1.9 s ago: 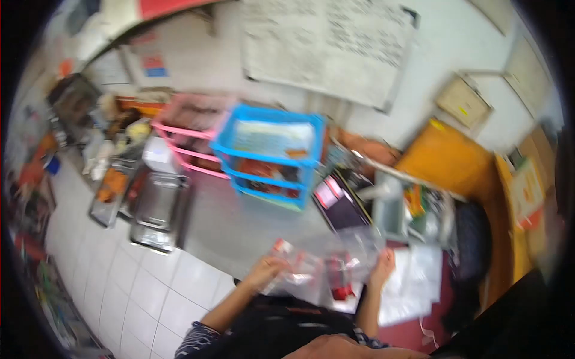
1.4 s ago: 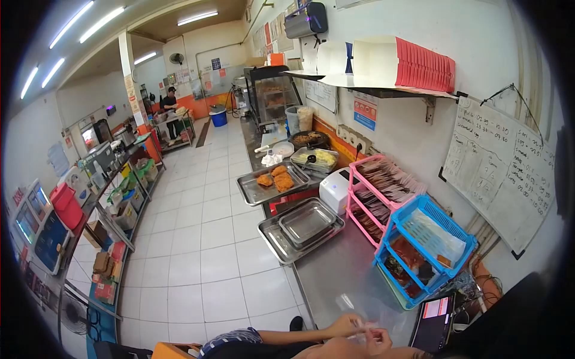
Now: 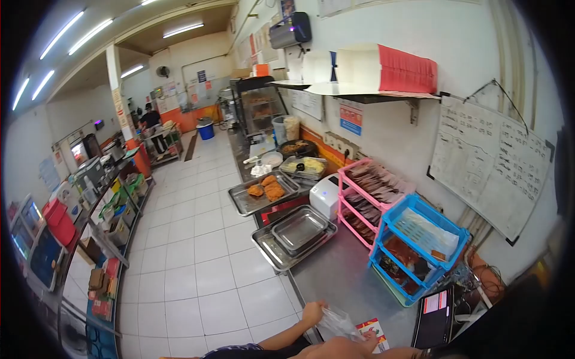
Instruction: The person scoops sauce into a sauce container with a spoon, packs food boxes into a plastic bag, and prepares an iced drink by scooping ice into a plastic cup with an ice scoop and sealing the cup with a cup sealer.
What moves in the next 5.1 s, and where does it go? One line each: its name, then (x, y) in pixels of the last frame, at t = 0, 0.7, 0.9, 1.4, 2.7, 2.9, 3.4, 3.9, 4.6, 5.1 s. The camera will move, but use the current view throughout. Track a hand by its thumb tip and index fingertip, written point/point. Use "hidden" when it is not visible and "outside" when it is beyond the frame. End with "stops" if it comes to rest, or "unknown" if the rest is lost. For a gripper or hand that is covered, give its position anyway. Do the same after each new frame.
clear plastic bag: (338, 325) (355, 326) (358, 330) (365, 316) (356, 286) (349, 285) (344, 287) (365, 316) hidden hidden
red and white food box: (373, 335) (366, 340) (363, 342) (363, 342) (366, 347) (371, 347) (347, 270) (357, 321) hidden hidden
left hand: (321, 305)/(319, 306) (336, 311)/(337, 300) (353, 311)/(357, 308) (363, 299)/(364, 299) (342, 267)/(344, 263) (340, 268)/(343, 263) (338, 271)/(344, 265) (349, 299)/(365, 284) (209, 323)/(205, 320) (167, 307)/(168, 308)
right hand: (352, 324)/(360, 318) (376, 324)/(385, 319) (384, 334)/(394, 330) (473, 356)/(473, 357) (362, 325)/(372, 314) (360, 344)/(386, 322) (333, 272)/(361, 245) (353, 311)/(364, 298) (325, 255)/(335, 255) (125, 212)/(128, 197)

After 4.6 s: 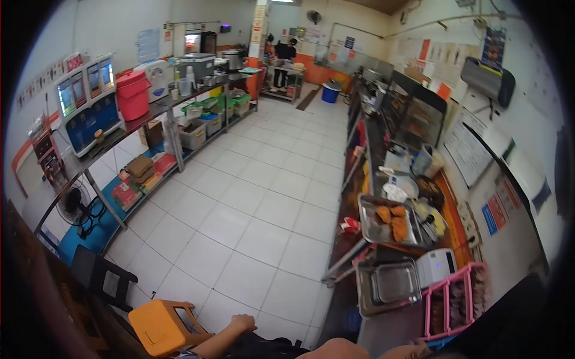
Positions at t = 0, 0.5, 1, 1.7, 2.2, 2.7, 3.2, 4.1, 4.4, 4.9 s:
clear plastic cup: hidden hidden hidden hidden hidden hidden hidden (181, 65) (165, 71) (156, 99)
left hand: (256, 329)/(251, 320) (206, 265)/(205, 262) (138, 240)/(138, 244) (140, 107)/(140, 107) (158, 91)/(159, 92) (162, 89)/(162, 90) (181, 72)/(182, 70) (180, 66)/(180, 65) (168, 70)/(168, 70) (158, 98)/(159, 97)
right hand: (417, 340)/(422, 344) (238, 156)/(254, 139) (207, 241)/(206, 241) (188, 88)/(190, 87) (188, 78)/(195, 73) (190, 72)/(196, 69) (186, 73)/(192, 68) (185, 62)/(185, 64) (188, 70)/(194, 69) (187, 70)/(193, 67)

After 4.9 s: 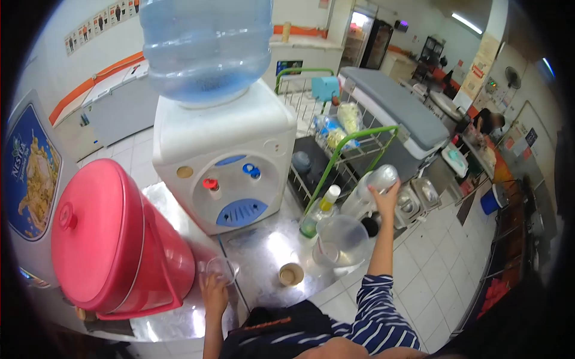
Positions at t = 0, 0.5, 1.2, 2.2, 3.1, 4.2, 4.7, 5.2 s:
green syrup bottle: (318, 215) (318, 215) (264, 236) (219, 294) (250, 247) hidden (250, 246) (248, 246)
white bottle cap: (333, 191) (333, 191) (283, 237) hidden (118, 300) (122, 318) (127, 313) (129, 310)
left hand: (224, 287)/(227, 282) (210, 295)/(212, 288) (212, 281)/(210, 261) outside/(138, 333) (116, 291)/(117, 301) (137, 321)/(112, 312) (142, 317)/(117, 307) (141, 315)/(119, 305)
right hand: (370, 184)/(395, 175) (326, 215)/(345, 198) (265, 257)/(269, 223) (210, 315)/(187, 289) (250, 263)/(234, 248) unknown

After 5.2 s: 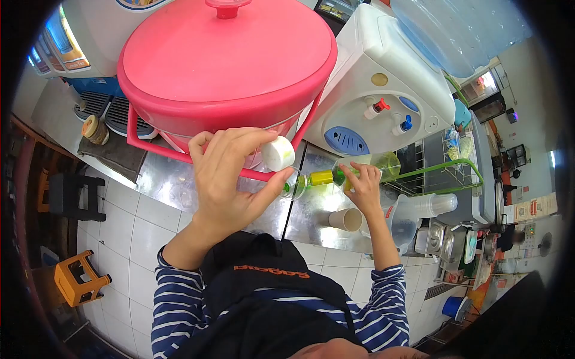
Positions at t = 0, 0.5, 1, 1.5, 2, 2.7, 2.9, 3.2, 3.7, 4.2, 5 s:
green syrup bottle: (354, 172) (354, 171) (352, 167) (345, 172) (369, 174) (400, 174) (400, 174) (397, 173) (396, 171) (397, 172) (401, 191)
white bottle cap: (279, 153) (279, 152) (279, 150) (346, 158) (383, 157) (412, 145) (409, 145) (418, 152) (411, 147) (392, 142) (423, 182)
left hand: (279, 169)/(270, 137) (280, 168)/(272, 136) (280, 167)/(272, 134) (347, 173)/(347, 146) (382, 168)/(386, 150) (419, 151)/(405, 142) (412, 138)/(400, 133) (416, 157)/(424, 145) (418, 137)/(410, 132) (398, 123)/(383, 128) (416, 185)/(430, 176)

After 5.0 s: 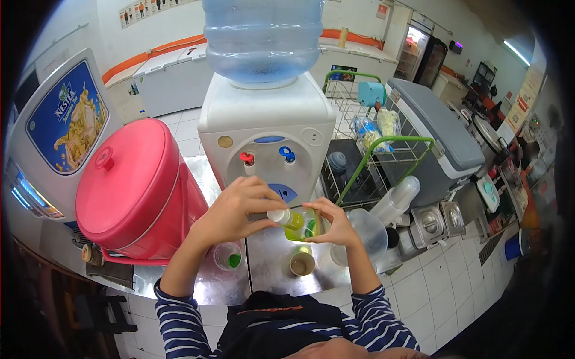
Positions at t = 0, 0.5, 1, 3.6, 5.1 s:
clear plastic cup: (228, 257) (228, 257) (228, 257) (90, 263) (88, 260)
green syrup bottle: (302, 224) (335, 197) (354, 212) hidden hidden
white bottle cap: (278, 215) (354, 177) (387, 178) hidden hidden
metal ice scoop: hidden hidden hidden (39, 208) (177, 223)
left hand: (272, 222)/(281, 205) (265, 276)/(281, 263) (238, 278)/(200, 257) (100, 272)/(88, 253) (97, 265)/(83, 250)
right hand: (308, 237)/(305, 204) (336, 210)/(347, 184) (362, 205)/(377, 192) unknown

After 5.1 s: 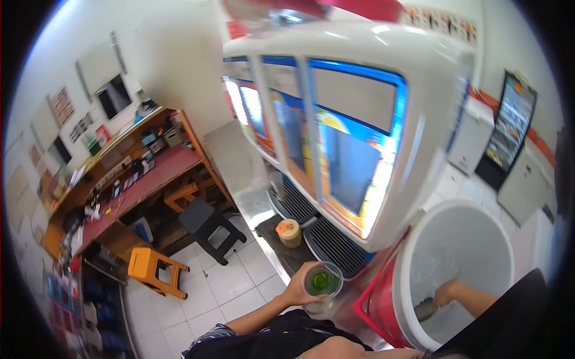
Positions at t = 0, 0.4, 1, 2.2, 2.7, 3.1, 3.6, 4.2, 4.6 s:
clear plastic cup: (322, 282) (311, 280) (295, 278) (458, 244) (450, 227) (449, 224) (452, 224) (451, 227) (455, 256)
metal ice scoop: (425, 309) hidden hidden (510, 244) (427, 266) (405, 278) (379, 290) (413, 318) (494, 285)

